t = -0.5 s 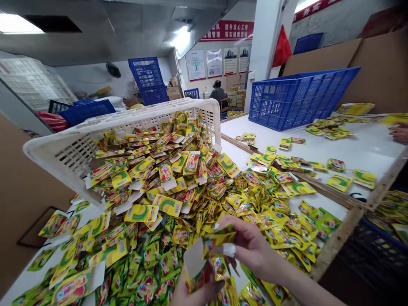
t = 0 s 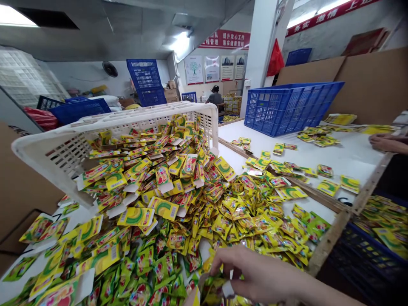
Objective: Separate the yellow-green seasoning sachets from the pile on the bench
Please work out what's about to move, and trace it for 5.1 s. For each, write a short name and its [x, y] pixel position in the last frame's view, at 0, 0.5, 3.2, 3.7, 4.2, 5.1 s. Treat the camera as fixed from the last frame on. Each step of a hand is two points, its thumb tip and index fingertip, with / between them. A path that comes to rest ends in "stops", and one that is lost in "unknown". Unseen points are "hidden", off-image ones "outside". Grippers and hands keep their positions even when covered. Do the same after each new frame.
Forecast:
yellow-green small carton: [208, 266] [224, 261] hidden hidden hidden hidden
yellow-green small carton: hidden hidden hidden hidden [207, 301] [256, 181]
right hand: [229, 290]/[212, 290] [246, 249]/[241, 255] unknown

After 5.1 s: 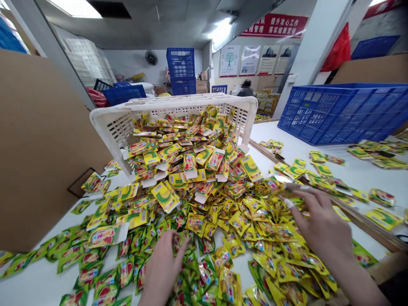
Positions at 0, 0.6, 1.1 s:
yellow-green small carton: [290, 186] [318, 182] [318, 182]
small bunch of yellow-green sachets: hidden [201, 233] [203, 246]
left hand: [189, 242]/[181, 238] [178, 241]/[179, 251] [194, 241]/[199, 238]
right hand: [284, 203]/[283, 195] [205, 231]/[206, 232] [212, 244]/[218, 246]

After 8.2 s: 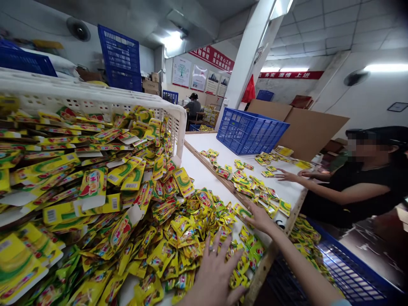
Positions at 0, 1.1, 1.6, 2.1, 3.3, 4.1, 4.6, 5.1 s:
yellow-green small carton: hidden hidden hidden [198, 237] [148, 240] [148, 240] [148, 240] [141, 275]
heap of yellow sachets: [204, 234] [196, 244] [180, 296] outside outside stops
right hand: [245, 216]/[244, 202] [202, 196]/[200, 196] [202, 226]/[195, 225] [195, 262]/[193, 252] outside outside outside [168, 300]/[151, 305]

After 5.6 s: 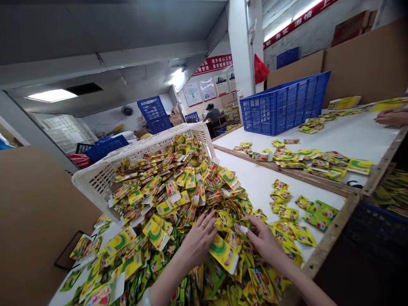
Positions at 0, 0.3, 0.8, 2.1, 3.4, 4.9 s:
yellow-green small carton: [222, 252] [180, 231] [174, 252] [196, 288] [257, 175] [257, 175]
small bunch of yellow-green sachets: [239, 238] [239, 234] [208, 239] [191, 267] hidden hidden
small bunch of yellow-green sachets: hidden hidden hidden hidden [206, 255] [218, 227]
left hand: [207, 246]/[217, 228] [171, 235]/[172, 221] [176, 264]/[182, 258] outside/[208, 291] [193, 248]/[190, 234] [181, 255]/[183, 250]
right hand: [242, 227]/[239, 222] [239, 233]/[238, 228] [207, 248]/[208, 236] [202, 267]/[201, 275] [210, 254]/[217, 251] [214, 236]/[215, 232]

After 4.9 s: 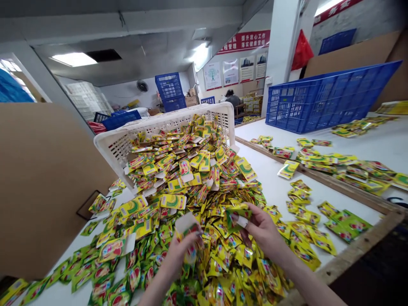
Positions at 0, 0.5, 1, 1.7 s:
small bunch of yellow-green sachets: [237, 213] [209, 256] hidden hidden
yellow-green small carton: [189, 238] [211, 270] [229, 289] hidden
left hand: [194, 231]/[194, 226] [230, 288]/[229, 266] outside/[230, 249] [178, 232]/[184, 229]
right hand: [233, 221]/[233, 218] [230, 262]/[212, 267] [251, 279]/[244, 294] [205, 232]/[205, 235]

